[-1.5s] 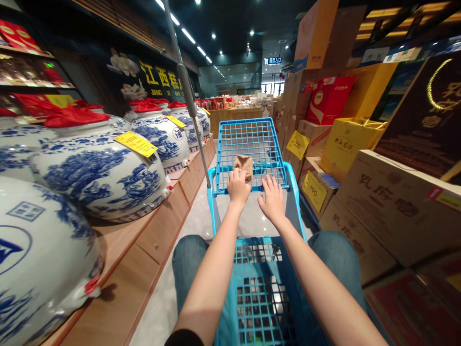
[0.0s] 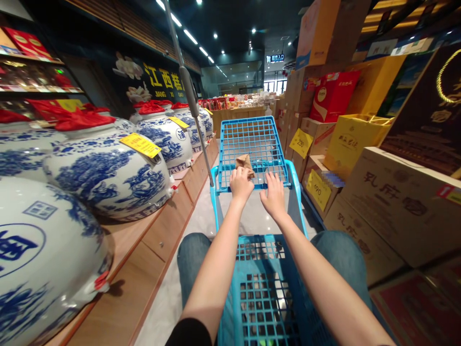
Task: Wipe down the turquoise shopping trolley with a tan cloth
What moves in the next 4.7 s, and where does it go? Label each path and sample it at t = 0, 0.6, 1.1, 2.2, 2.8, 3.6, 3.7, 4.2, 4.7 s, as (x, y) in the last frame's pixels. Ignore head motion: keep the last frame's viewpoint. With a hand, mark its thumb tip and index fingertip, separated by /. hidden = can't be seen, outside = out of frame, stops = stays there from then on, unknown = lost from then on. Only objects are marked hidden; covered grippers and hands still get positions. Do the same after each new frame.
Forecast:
tan cloth: (244, 165) (246, 165) (254, 172) (253, 174) (269, 170) (280, 164) (287, 164) (265, 163) (216, 150)
left hand: (245, 182)/(251, 175) (247, 176)/(244, 163) (250, 173)/(253, 173) (232, 174)/(226, 163) (232, 174)/(226, 163) (224, 173)/(225, 163) (225, 173)/(226, 163) (227, 177)/(231, 167) (230, 176)/(228, 166)
right hand: (264, 191)/(264, 174) (248, 174)/(245, 163) (257, 172)/(252, 166) (256, 182)/(246, 176) (268, 181)/(260, 169) (275, 176)/(272, 161) (277, 176)/(276, 160) (262, 174)/(255, 161) (215, 162)/(209, 161)

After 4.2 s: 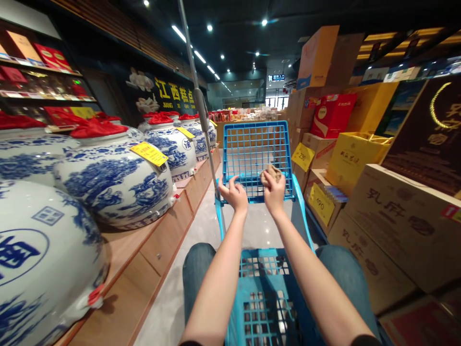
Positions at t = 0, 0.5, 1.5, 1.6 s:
tan cloth: (272, 175) (225, 161) (270, 109) (270, 110)
right hand: (268, 185)/(262, 173) (224, 173)/(217, 172) (266, 121)/(259, 113) (267, 124)/(260, 115)

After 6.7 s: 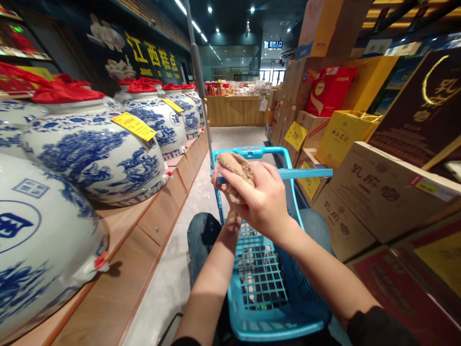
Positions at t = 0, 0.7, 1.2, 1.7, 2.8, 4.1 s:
tan cloth: (236, 173) (265, 175) (269, 174) (275, 178) (302, 170) (321, 182)
turquoise shopping trolley: (265, 235) (264, 235) (263, 227) (264, 218) (261, 225) (263, 225)
right hand: (227, 188)/(220, 176) (255, 183)/(255, 183) (260, 183)/(258, 182) (265, 185)/(261, 181) (292, 178)/(290, 179) (301, 191)/(300, 184)

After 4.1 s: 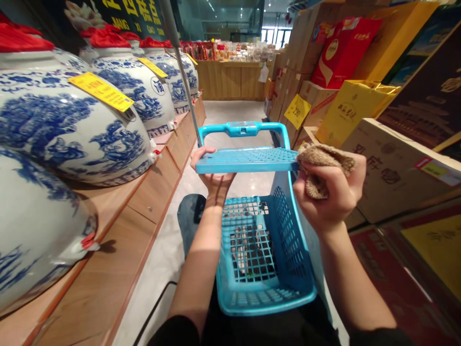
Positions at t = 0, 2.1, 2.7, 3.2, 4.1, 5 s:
tan cloth: (323, 165) (218, 217) (234, 195) (237, 192) (241, 191) (228, 213)
right hand: (298, 175)/(297, 166) (222, 225)/(210, 223) (239, 206)/(222, 203) (243, 205)/(226, 200) (246, 204)/(232, 200) (233, 230)/(223, 219)

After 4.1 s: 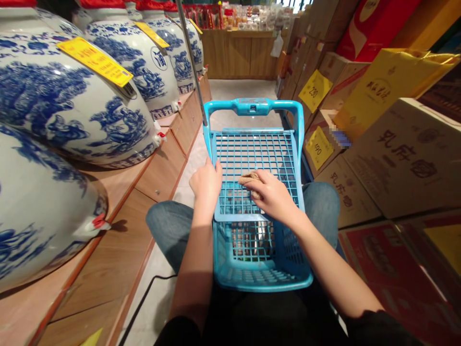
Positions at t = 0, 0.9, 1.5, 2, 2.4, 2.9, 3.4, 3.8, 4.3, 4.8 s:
tan cloth: (249, 178) (236, 201) (237, 207) (238, 205) (269, 173) (277, 174) (270, 179) (277, 174) (275, 176) (273, 176)
turquoise shopping trolley: (255, 192) (259, 199) (259, 204) (257, 201) stops
left hand: (218, 162)/(211, 163) (214, 132)/(214, 136) (238, 130)/(233, 139) (235, 129)/(231, 138) stops
right hand: (255, 192)/(239, 187) (240, 219)/(230, 206) (244, 227)/(228, 212) (239, 237)/(228, 210) (269, 189)/(258, 181) (276, 191)/(261, 180) (269, 195)/(255, 185) (273, 188)/(263, 178) stops

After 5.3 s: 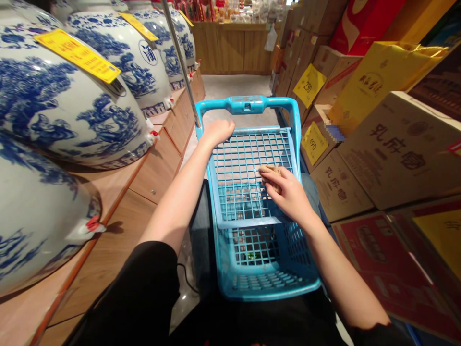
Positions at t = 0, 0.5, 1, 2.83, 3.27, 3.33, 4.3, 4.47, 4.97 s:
tan cloth: (267, 172) (243, 151) (234, 162) (218, 166) (216, 167) (208, 177) (260, 140) (250, 139) (238, 153)
turquoise shopping trolley: (255, 192) (255, 194) (257, 194) hidden (254, 201) stops
right hand: (266, 184)/(256, 176) (249, 166)/(233, 162) (244, 173)/(226, 171) (218, 182)/(211, 173) (223, 181)/(208, 176) (218, 186)/(202, 183) (265, 144)/(259, 133) (253, 148)/(246, 141) (241, 163)/(231, 160)

